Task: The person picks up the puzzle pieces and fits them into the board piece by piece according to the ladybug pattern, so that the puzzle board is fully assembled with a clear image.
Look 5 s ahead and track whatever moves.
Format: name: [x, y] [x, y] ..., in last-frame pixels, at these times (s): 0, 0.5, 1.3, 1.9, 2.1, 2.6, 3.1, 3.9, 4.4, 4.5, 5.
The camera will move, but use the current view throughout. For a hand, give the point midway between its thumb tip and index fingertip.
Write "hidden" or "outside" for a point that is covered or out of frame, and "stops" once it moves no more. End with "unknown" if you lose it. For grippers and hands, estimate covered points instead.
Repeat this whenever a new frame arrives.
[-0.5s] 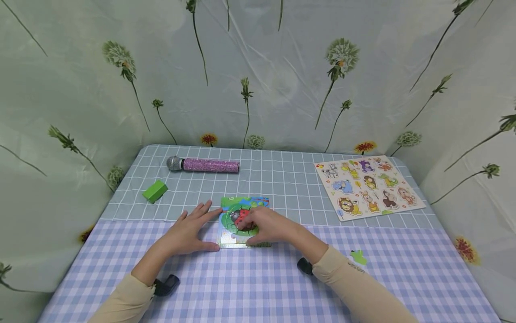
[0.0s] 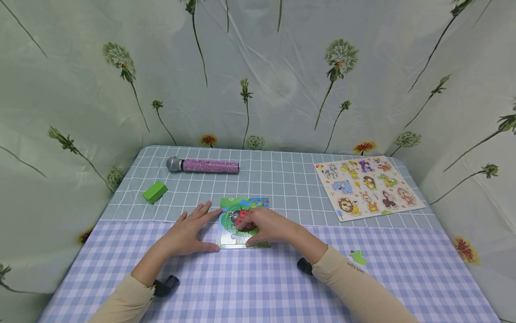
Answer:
green and white puzzle piece: [358, 257] [358, 257] [358, 257] [358, 257] [358, 257] [358, 257] [358, 257] [360, 258] [354, 255] [351, 251] [326, 240]
right hand: [239, 241] [239, 242] [269, 230] [327, 240] [341, 246] [354, 259] [353, 262] [353, 263] [348, 261] [345, 258] [320, 245]

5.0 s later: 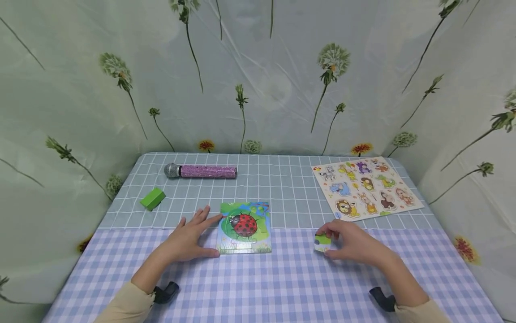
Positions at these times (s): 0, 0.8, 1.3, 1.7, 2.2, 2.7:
green and white puzzle piece: [322, 243] [288, 235] [267, 238] [263, 240] stops
right hand: [319, 248] [285, 239] [266, 242] [261, 245] stops

